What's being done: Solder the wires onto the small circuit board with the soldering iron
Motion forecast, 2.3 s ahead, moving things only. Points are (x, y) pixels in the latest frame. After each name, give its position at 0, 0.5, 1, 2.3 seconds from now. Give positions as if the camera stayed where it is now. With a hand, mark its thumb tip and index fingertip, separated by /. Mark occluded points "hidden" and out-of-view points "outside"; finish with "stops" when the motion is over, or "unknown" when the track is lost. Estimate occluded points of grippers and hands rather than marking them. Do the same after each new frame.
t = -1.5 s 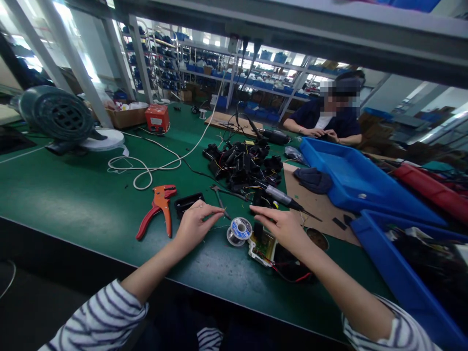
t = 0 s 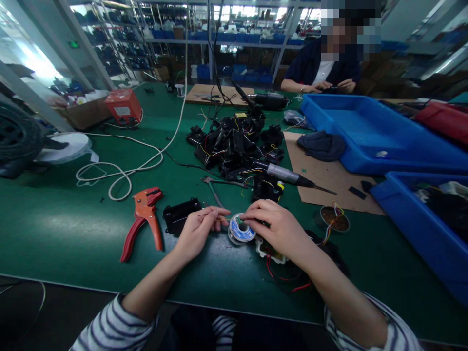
bunch of thin colored wires: (218, 221) (220, 220) (222, 230) (223, 231)
left hand: (218, 209)/(228, 212) (222, 212)/(229, 214) (235, 220)/(233, 213) (236, 227)/(235, 229)
right hand: (246, 221)/(240, 219) (247, 220)/(240, 219) (244, 223)/(242, 218) (247, 223)/(249, 226)

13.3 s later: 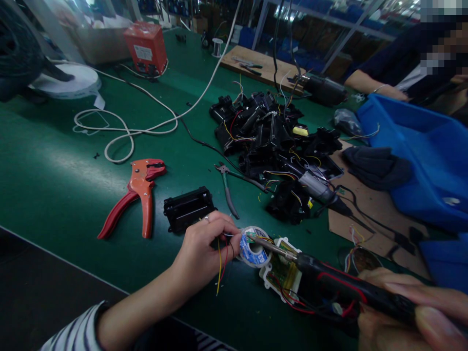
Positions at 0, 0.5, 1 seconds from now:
bunch of thin colored wires: (222, 255) (220, 255) (226, 269)
left hand: (240, 235)/(242, 239) (239, 234)/(240, 238) (221, 286)/(250, 245)

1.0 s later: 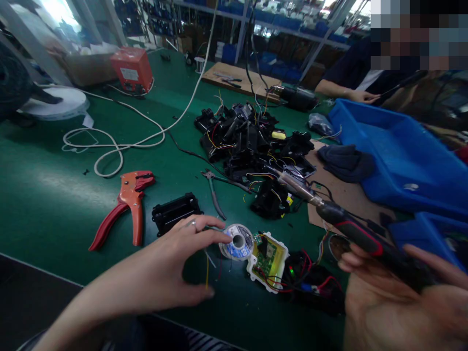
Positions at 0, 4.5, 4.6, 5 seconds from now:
left hand: (206, 280)/(230, 239) (233, 221)/(237, 223) (215, 227)/(225, 227) (217, 242)/(225, 236)

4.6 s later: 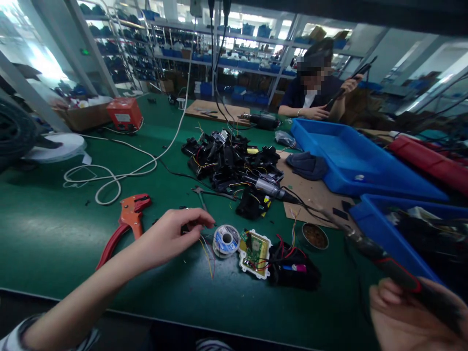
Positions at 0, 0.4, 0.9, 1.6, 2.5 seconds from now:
black and red soldering iron: hidden (289, 209) (262, 217) (248, 220) (230, 216)
bunch of thin colored wires: (208, 254) (209, 255) (210, 258) (209, 265) (217, 267)
tiny green circuit board: hidden hidden (247, 239) (229, 236) hidden
left hand: (206, 226)/(215, 227) (210, 242)/(217, 237) (221, 241)/(224, 240) (206, 238)/(212, 234) (220, 240)/(220, 245)

